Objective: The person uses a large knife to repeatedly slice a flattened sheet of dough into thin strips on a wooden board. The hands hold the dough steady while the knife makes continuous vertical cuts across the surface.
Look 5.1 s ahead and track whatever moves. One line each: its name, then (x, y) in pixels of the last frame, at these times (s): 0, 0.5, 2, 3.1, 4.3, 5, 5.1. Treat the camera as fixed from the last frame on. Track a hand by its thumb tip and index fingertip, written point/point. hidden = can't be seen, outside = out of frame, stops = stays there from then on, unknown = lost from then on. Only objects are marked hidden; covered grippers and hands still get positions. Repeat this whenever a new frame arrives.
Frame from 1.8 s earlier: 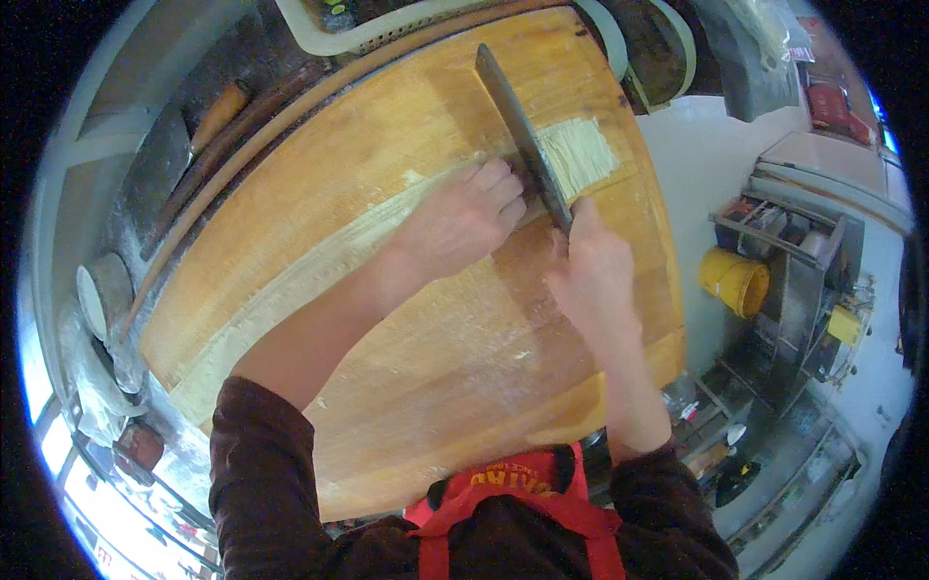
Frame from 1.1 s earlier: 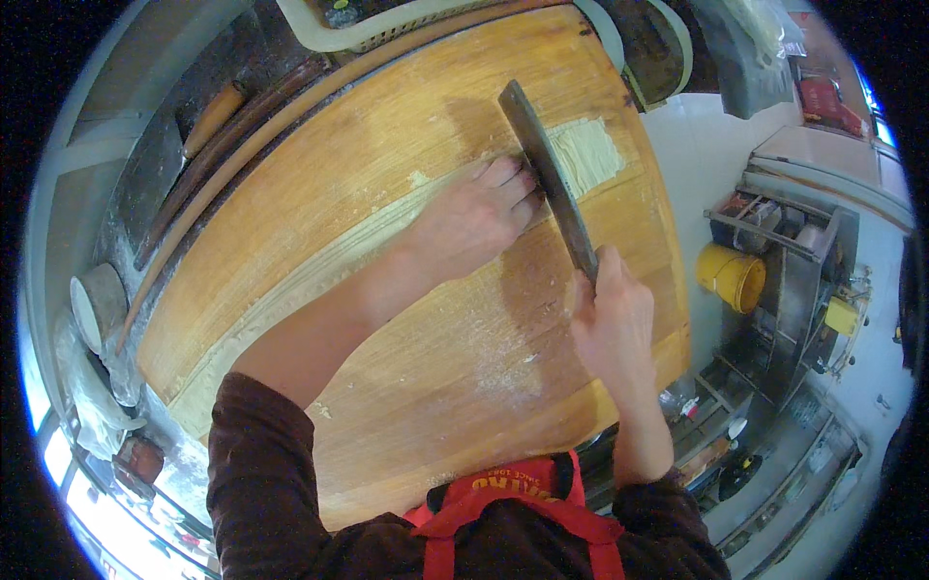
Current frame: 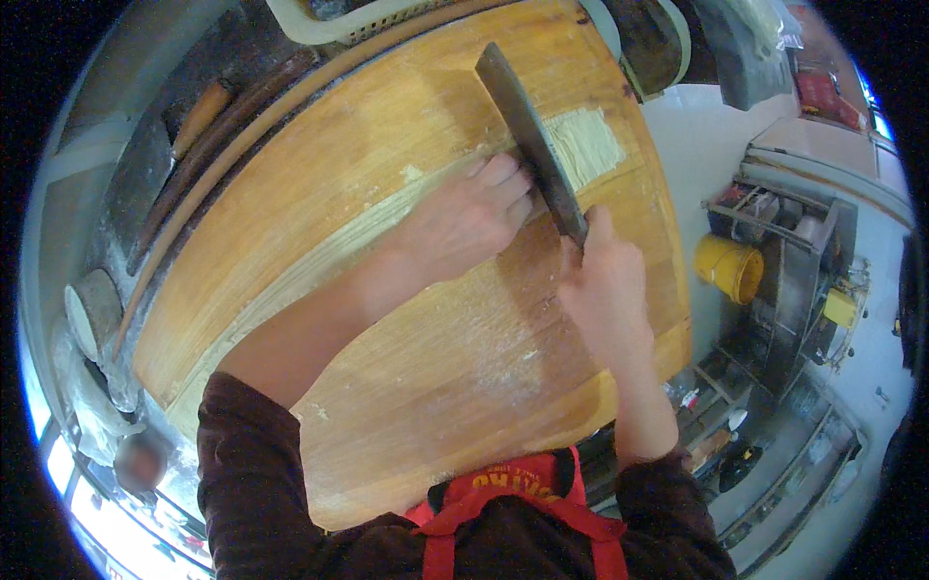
large steel cleaver: (534, 142) (538, 165) (542, 147) (522, 140) (532, 141) (529, 155) (526, 177)
left hand: (505, 222)/(515, 201) (503, 221)/(512, 198) (498, 227)/(506, 201) (492, 229)/(498, 207) (485, 234)/(494, 213) stops
right hand: (568, 257)/(584, 235) (573, 283)/(588, 259) (565, 252)/(580, 237) (554, 252)/(571, 235) (551, 258)/(569, 239) (554, 276)/(569, 259) (555, 287)/(570, 270)

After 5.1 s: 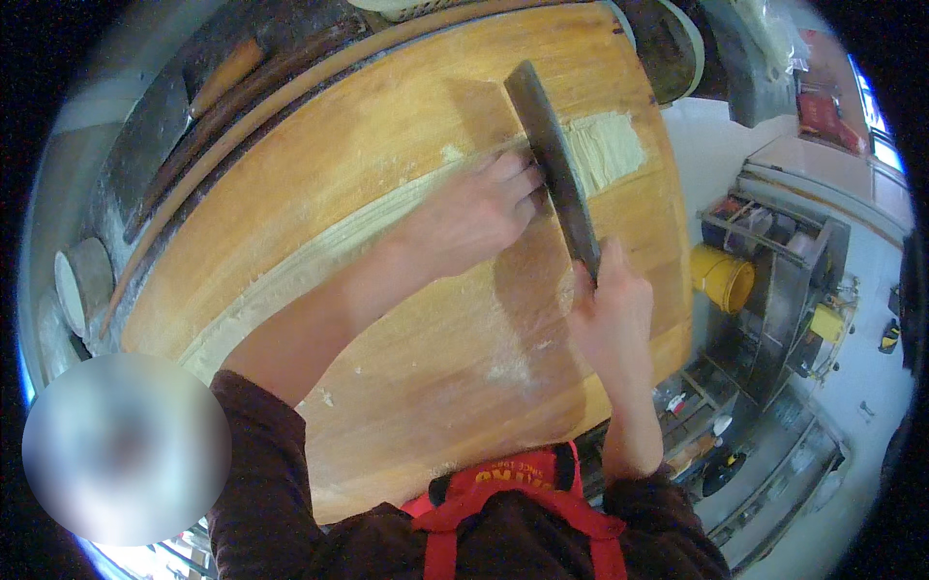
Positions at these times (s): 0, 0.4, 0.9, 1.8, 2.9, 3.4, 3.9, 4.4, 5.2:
large steel cleaver: (557, 170) (559, 140) (542, 129) (553, 177) (546, 176) (548, 155) (545, 141) (529, 129) (540, 153)
left hand: (513, 220)/(524, 199) (508, 225)/(517, 202) (506, 226)/(516, 203) (505, 223)/(520, 199) (501, 226)/(516, 201) (498, 227)/(510, 206) (496, 230)/(507, 206) stops
right hand: (578, 278)/(594, 262) (573, 256)/(590, 237) (569, 246)/(585, 231) (573, 278)/(588, 269) (565, 285)/(584, 272) (562, 274)/(580, 261) (561, 255)/(578, 241) (553, 243)/(570, 232) (554, 279)/(571, 263)

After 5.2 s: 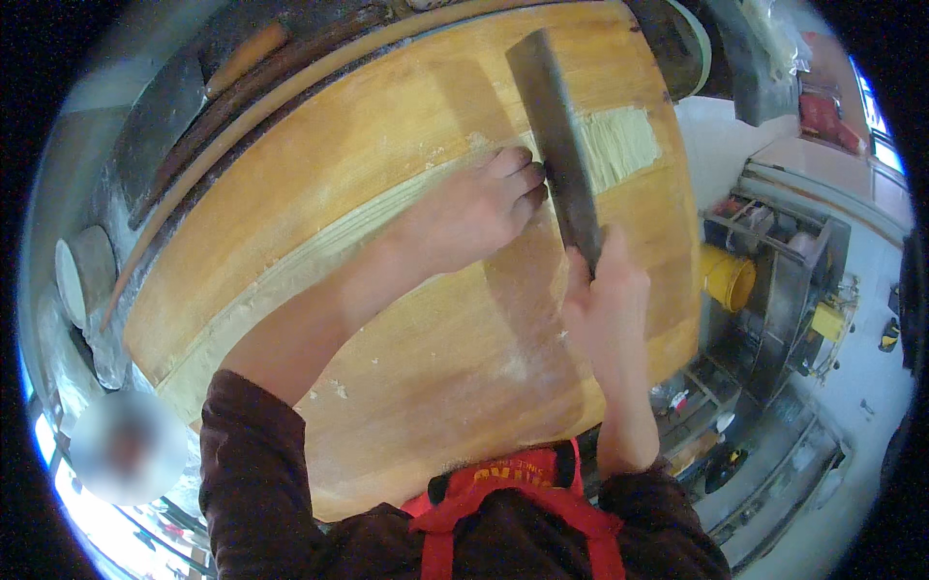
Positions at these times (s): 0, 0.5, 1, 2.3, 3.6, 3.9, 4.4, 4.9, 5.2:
large steel cleaver: (560, 145) (555, 134) (538, 127) (547, 145) (536, 170) (520, 132) (521, 155) (528, 172) (530, 141)
left hand: (512, 223)/(523, 200) (508, 224)/(518, 201) (502, 228)/(507, 210) (499, 227)/(510, 204) (494, 228)/(510, 201) (490, 230)/(501, 206) (487, 230)/(501, 207) (482, 233)/(493, 210) (480, 237)/(493, 210)
right hand: (574, 268)/(591, 252) (568, 246)/(587, 231) (562, 242)/(579, 230) (561, 253)/(580, 244) (560, 283)/(576, 271) (550, 250)/(563, 237) (550, 277)/(565, 257) (547, 289)/(564, 271) (544, 261)/(562, 244)

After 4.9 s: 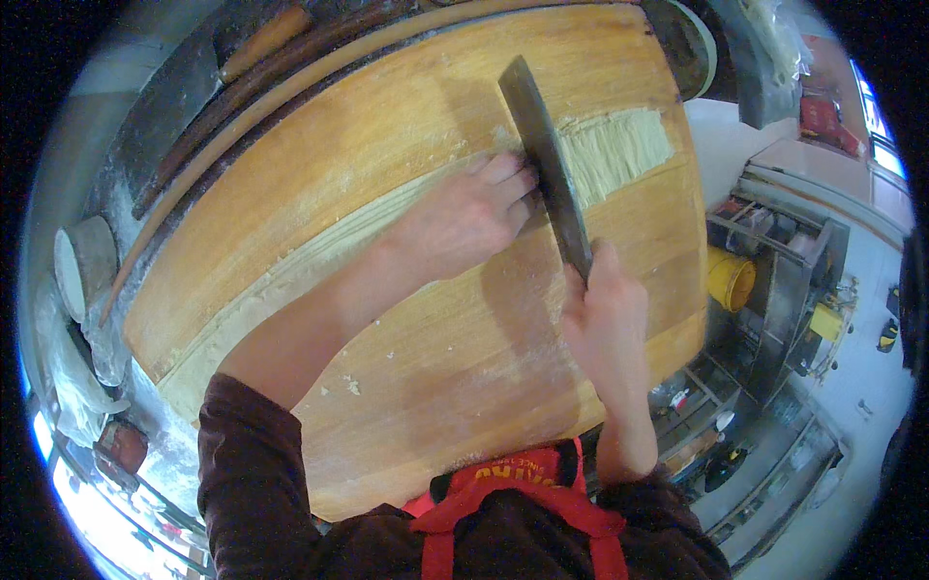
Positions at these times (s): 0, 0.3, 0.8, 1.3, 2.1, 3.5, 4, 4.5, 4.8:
large steel cleaver: (550, 165) (553, 135) (544, 128) (531, 127) (541, 152) (520, 138) (536, 181) (524, 168) (539, 170)
left hand: (503, 225)/(515, 202) (502, 228)/(515, 202) (499, 229)/(512, 205) (498, 231)/(507, 208) (497, 231)/(512, 205) (483, 236)/(491, 218) (488, 232)/(508, 203) stops
right hand: (567, 281)/(584, 263) (565, 253)/(583, 237) (563, 245)/(579, 229) (557, 250)/(573, 236) (558, 276)/(577, 260) (548, 250)/(564, 235) (555, 298)/(572, 285) (548, 281)/(564, 271) (551, 291)/(568, 281)

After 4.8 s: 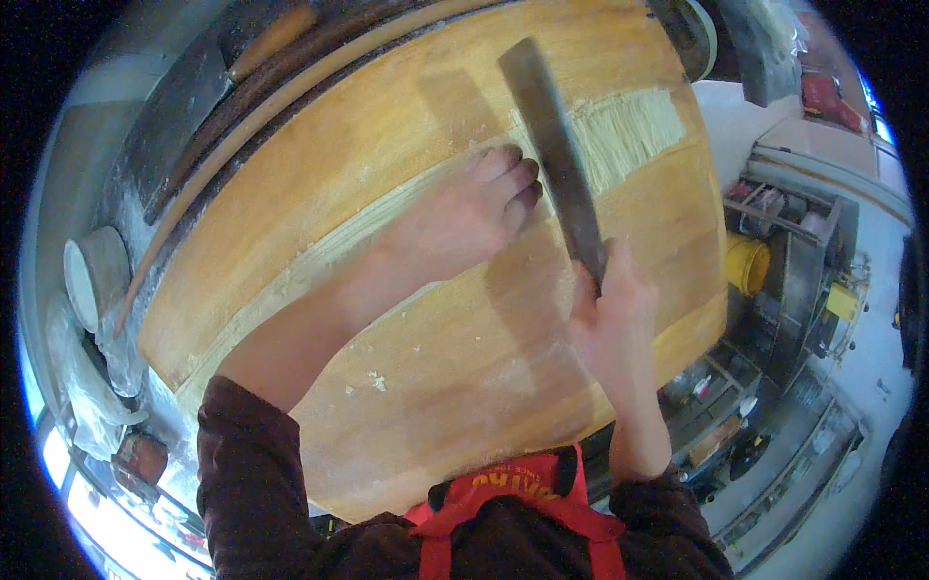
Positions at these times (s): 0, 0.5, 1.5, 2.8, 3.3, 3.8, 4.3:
large steel cleaver: (556, 155) (529, 133) (546, 172) (534, 173) (535, 179) (523, 171) (528, 151)
left hand: (506, 222)/(524, 194) (504, 227)/(517, 198) (496, 229)/(517, 198) (489, 232)/(505, 206) (487, 232)/(504, 203) (485, 234)/(506, 206) (481, 237)/(499, 208)
right hand: (576, 276)/(592, 265) (565, 253)/(582, 240) (568, 293)/(587, 276) (561, 288)/(578, 274) (559, 293)/(576, 277) (555, 283)/(573, 271) (552, 286)/(568, 265)

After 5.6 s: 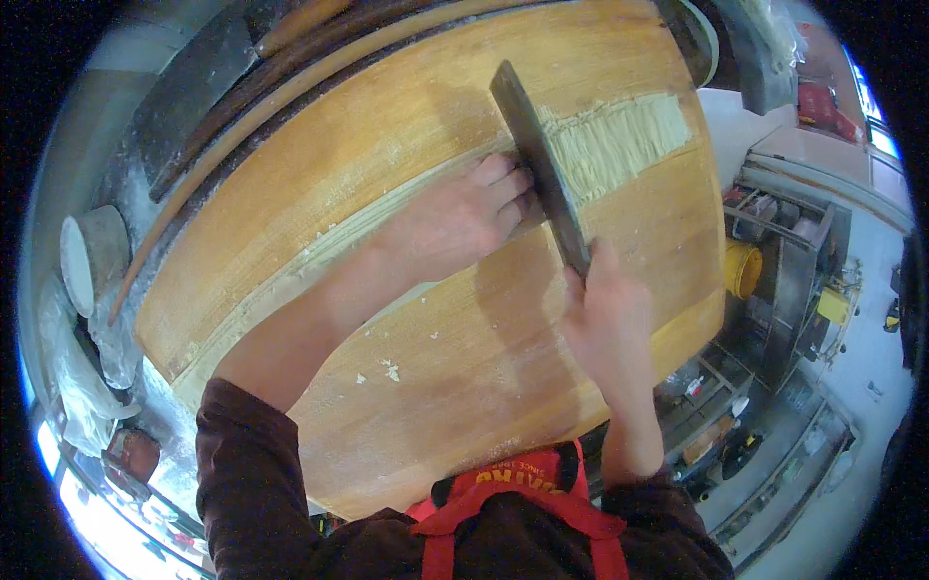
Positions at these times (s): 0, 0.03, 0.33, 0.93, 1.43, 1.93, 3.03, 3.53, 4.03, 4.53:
large steel cleaver: (543, 167) (538, 161) (545, 140) (543, 143) (534, 132) (521, 127) (511, 135) (523, 169) (530, 177) (519, 167)
left hand: (498, 224)/(516, 198) (497, 225)/(516, 198) (498, 227)/(519, 200) (497, 228)/(519, 199) (494, 229)/(512, 199) (487, 231)/(506, 204) (488, 233)/(507, 203) (485, 232)/(505, 203) (484, 236)/(507, 205) (478, 235)/(496, 204)
right hand: (569, 282)/(584, 262) (567, 276)/(583, 257) (565, 255)/(582, 243) (562, 261)/(580, 248) (557, 241)/(575, 230) (554, 244)/(571, 228) (549, 263)/(564, 239) (556, 280)/(571, 267) (557, 295)/(572, 276) (552, 282)/(568, 267)

